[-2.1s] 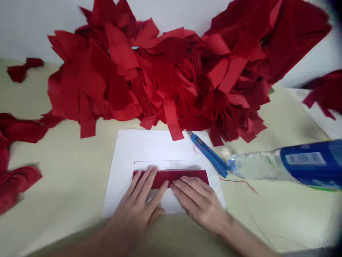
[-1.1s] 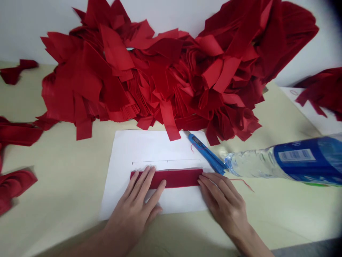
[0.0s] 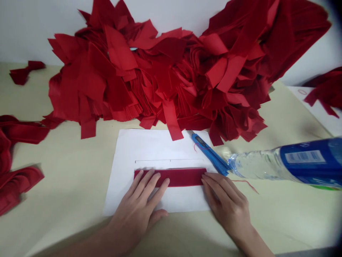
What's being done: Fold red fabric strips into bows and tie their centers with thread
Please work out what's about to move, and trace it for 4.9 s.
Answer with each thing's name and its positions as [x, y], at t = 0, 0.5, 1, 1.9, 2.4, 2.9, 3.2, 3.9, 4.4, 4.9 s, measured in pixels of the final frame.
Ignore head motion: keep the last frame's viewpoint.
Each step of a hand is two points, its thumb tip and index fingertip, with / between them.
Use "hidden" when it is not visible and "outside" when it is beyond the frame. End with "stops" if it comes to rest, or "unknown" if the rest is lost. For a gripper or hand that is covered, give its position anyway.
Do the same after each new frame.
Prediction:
left hand: [165, 209]/[169, 181] [165, 206]/[168, 181] [165, 187]/[170, 182] [168, 167]/[169, 175] [169, 164]/[168, 174] [164, 169]/[167, 174] [164, 168]/[166, 174] [160, 171]/[167, 177] [170, 174]/[173, 177] [165, 164]/[170, 171]
right hand: [205, 184]/[201, 179] [206, 183]/[204, 178] [176, 188]/[170, 187] [177, 190]/[172, 190] [176, 190]/[172, 189] [176, 189]/[172, 190] [179, 173]/[175, 169] [176, 172]/[176, 178] [174, 174]/[176, 179] [181, 168]/[179, 170]

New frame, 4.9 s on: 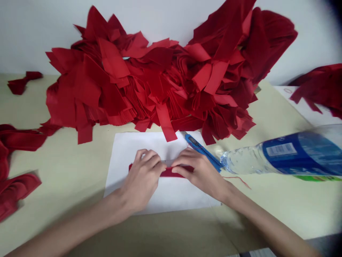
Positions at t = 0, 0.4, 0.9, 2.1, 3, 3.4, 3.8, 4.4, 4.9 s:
left hand: [159, 164]/[165, 171] [157, 187]/[165, 184] [157, 182]/[166, 183] [156, 170]/[157, 179] [161, 165]/[157, 168] [163, 165]/[160, 170] [162, 164]/[160, 172] [156, 170]/[161, 173] [156, 178]/[155, 180]
right hand: [174, 167]/[173, 169] [182, 186]/[180, 177] [170, 182]/[168, 184] [174, 170]/[170, 177] [173, 168]/[171, 170] [175, 165]/[172, 170] [172, 166]/[170, 168] [172, 176]/[171, 177] [174, 182]/[170, 178]

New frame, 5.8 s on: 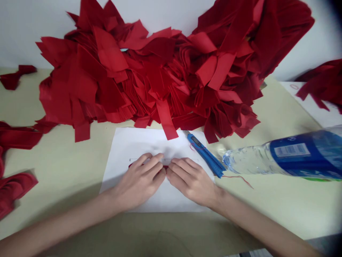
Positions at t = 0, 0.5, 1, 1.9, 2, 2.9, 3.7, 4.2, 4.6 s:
folded red fabric strip: [166, 168] [167, 174] [167, 176] [169, 178] [169, 178] [167, 174] [168, 179] [169, 175] [170, 176]
left hand: [159, 172]/[163, 173] [169, 189]/[171, 182] [169, 194]/[172, 186] [173, 195]/[175, 187] [172, 196]/[174, 188] [162, 184]/[169, 184] [165, 177]/[162, 185] [164, 180]/[163, 181] [164, 185]/[164, 184]
right hand: [170, 174]/[169, 172] [181, 188]/[173, 181] [182, 195]/[173, 184] [183, 193]/[175, 185] [183, 192]/[175, 185] [178, 186]/[172, 182] [171, 177]/[173, 176] [176, 174]/[176, 176] [178, 182]/[174, 179]

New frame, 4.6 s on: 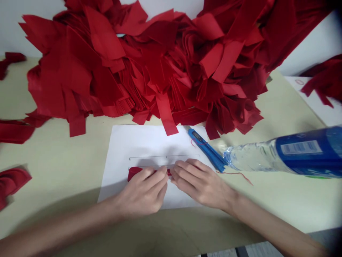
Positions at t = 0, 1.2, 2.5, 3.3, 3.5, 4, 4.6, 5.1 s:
left hand: [163, 182]/[163, 180] [165, 168]/[166, 170] [157, 175]/[166, 172] [157, 171]/[160, 175] [158, 170]/[159, 177] [159, 169]/[161, 174] stops
right hand: [177, 179]/[174, 176] [173, 171]/[171, 168] [172, 169]/[167, 166] [195, 166]/[192, 154] [218, 163]/[212, 158] [205, 161]/[200, 154] [218, 160]/[209, 152] [173, 172]/[170, 169]

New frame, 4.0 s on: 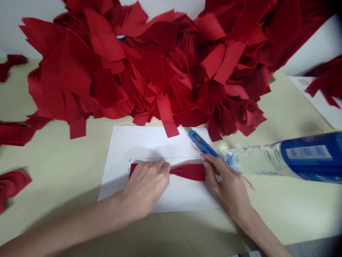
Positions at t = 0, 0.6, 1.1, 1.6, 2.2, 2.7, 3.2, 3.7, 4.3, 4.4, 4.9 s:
folded red fabric strip: [170, 171] [171, 171] [171, 171] [170, 171] [167, 171] [168, 171] [167, 171] [168, 171] [176, 169] [175, 169] [168, 162]
red thread: [249, 182] [249, 182] [249, 182] [249, 182] [249, 182] [249, 182] [249, 182] [249, 182] [249, 182] [244, 181] [226, 179]
left hand: [160, 172]/[162, 177] [160, 173]/[162, 177] [162, 174]/[164, 177] [160, 171]/[162, 176] [158, 168]/[161, 166] [161, 171]/[162, 175] [162, 172]/[163, 176] [161, 173]/[162, 177] [174, 172]/[171, 175] [175, 172]/[169, 175] [169, 164]/[153, 164]
right hand: [207, 164]/[202, 157] [220, 163]/[211, 155] [174, 175]/[171, 172] [174, 172]/[169, 171] [174, 171]/[168, 172] [173, 171]/[168, 171] [172, 172]/[168, 172] [217, 169]/[210, 164] [236, 184]/[231, 176] [231, 182]/[226, 175] [231, 185]/[230, 183]

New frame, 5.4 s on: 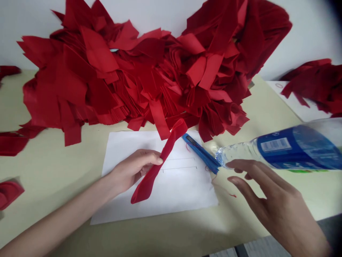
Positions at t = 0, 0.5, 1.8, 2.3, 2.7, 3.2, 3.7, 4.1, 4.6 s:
red thread: [214, 182] [213, 188] [212, 182] [211, 183] [174, 160] [169, 158] [165, 158] [175, 157] [162, 162]
left hand: [160, 163]/[147, 164] [159, 162]/[152, 164] [156, 163]/[162, 155] [155, 162]/[161, 154] [159, 163]/[169, 156] [157, 160]/[163, 159] [157, 159]/[161, 162] [160, 161]/[163, 161] [158, 159]/[161, 160]
right hand: [233, 177]/[228, 169] [192, 144]/[192, 149] [194, 144]/[194, 144] [193, 144]/[194, 147] [178, 155]/[177, 159] [178, 156]/[171, 146] [167, 157]/[163, 153] [164, 166]/[163, 152] [163, 156]/[163, 154]

